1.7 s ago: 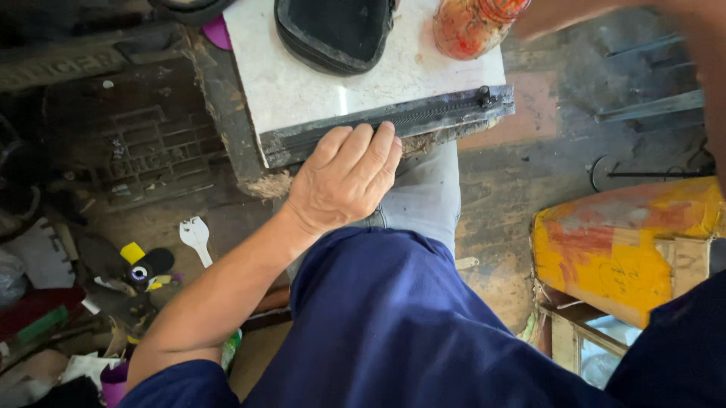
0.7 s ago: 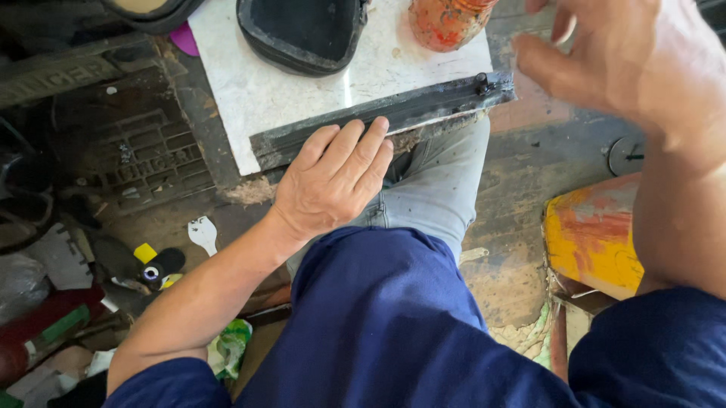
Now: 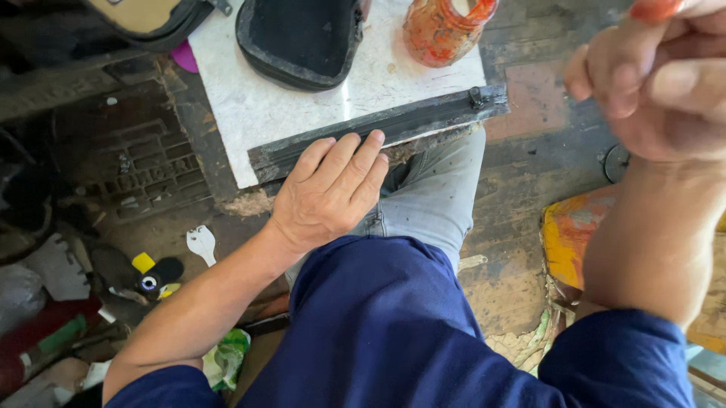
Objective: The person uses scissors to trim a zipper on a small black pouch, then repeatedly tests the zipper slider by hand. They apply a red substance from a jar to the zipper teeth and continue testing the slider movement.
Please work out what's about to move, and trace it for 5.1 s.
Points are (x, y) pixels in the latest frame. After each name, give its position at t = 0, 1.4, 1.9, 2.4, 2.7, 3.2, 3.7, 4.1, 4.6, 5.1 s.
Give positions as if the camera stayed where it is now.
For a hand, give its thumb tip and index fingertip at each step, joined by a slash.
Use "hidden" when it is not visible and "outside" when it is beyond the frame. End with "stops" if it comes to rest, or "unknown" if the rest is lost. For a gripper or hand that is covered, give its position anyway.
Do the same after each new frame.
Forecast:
black zipper strip: (379, 131) (394, 129) stops
left hand: (382, 170)/(383, 160) (406, 162)/(408, 152) (404, 164)/(406, 155) (401, 165)/(402, 157) (401, 168)/(400, 159) (397, 172)/(394, 161) (397, 171)/(396, 163) (396, 173)/(394, 163) (395, 172)/(391, 162) (389, 168)/(389, 162)
right hand: (611, 107)/(601, 24) (520, 139)/(574, 86) (470, 172)/(494, 114) (453, 170)/(480, 113) (429, 177)/(465, 117) (416, 184)/(439, 128) (452, 166)/(478, 110) (448, 170)/(459, 126) (427, 180)/(434, 141) (477, 158)/(511, 106)

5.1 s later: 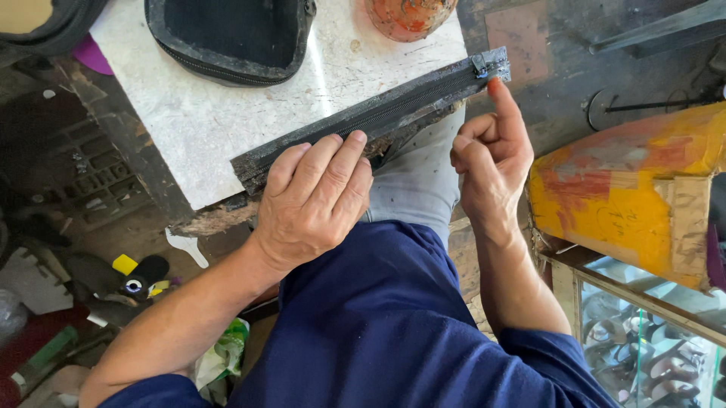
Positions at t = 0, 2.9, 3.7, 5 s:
black zipper strip: (372, 117) (337, 134) (363, 115) (357, 116)
left hand: (367, 172)/(366, 164) (301, 190)/(283, 154) (295, 176)/(285, 143) (295, 174)/(281, 146)
right hand: (464, 142)/(499, 79) (558, 150)/(554, 129) (447, 153)/(453, 97) (377, 171)/(390, 121)

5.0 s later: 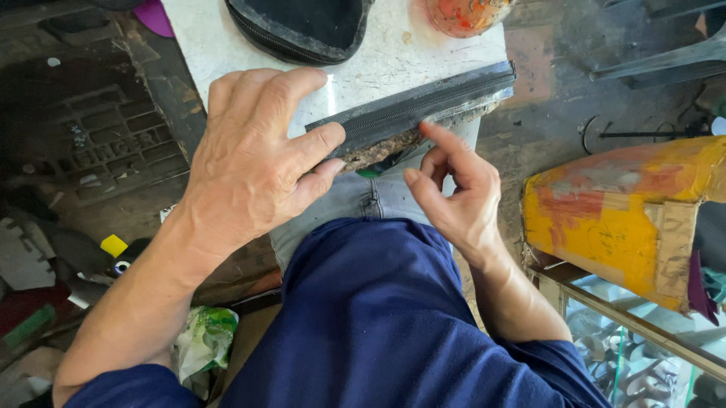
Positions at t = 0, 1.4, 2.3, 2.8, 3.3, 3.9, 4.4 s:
black zipper strip: (408, 109) (409, 108) (409, 111) (414, 110) (445, 94) (457, 98) (454, 96)
left hand: (337, 160)/(333, 130) (339, 158)/(332, 130) (336, 155)/(326, 131) (342, 167)/(346, 129) (391, 170)/(396, 109) (402, 155)/(416, 108) (401, 153)/(413, 112)
right hand: (412, 167)/(432, 118) (393, 189)/(413, 124) (564, 11)/outside unknown

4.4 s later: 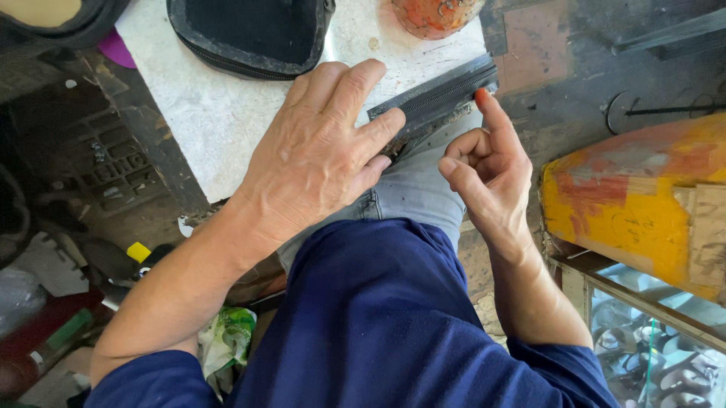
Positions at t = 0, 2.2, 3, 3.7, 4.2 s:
right hand: (444, 162)/(482, 89) outside (451, 151)/(462, 113) (415, 146)/(417, 117) (445, 141)/(452, 104)

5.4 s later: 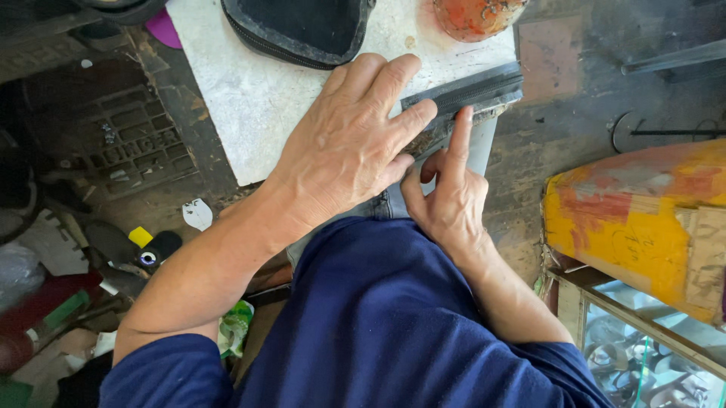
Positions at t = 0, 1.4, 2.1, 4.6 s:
black zipper strip: (459, 96) (467, 97) (493, 102) hidden
left hand: (401, 157)/(420, 108) (400, 166)/(428, 105) (454, 163)/(430, 105) (385, 59)/outside
right hand: (417, 170)/(474, 114) (538, 115)/(577, 73) (568, 96)/(556, 2) outside

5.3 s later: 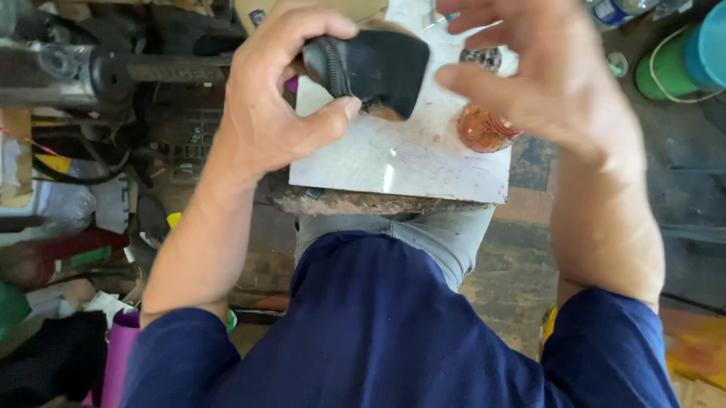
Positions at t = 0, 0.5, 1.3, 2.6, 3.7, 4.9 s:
small black zippered pouch: (365, 70) (361, 68) (345, 151) (351, 159) (373, 126) (387, 117)
left hand: (350, 98)/(341, 30) (308, 164)/(315, 95) (363, 103)/(382, 87) (364, 98)/(340, 112) (353, 166)/(366, 121) (380, 147)/(394, 128)
right hand: (445, 70)/(451, 9) (444, 73)/outside (419, 168)/(566, 38) (416, 130)/(446, 43) (436, 167)/(471, 106) (459, 150)/(487, 93)

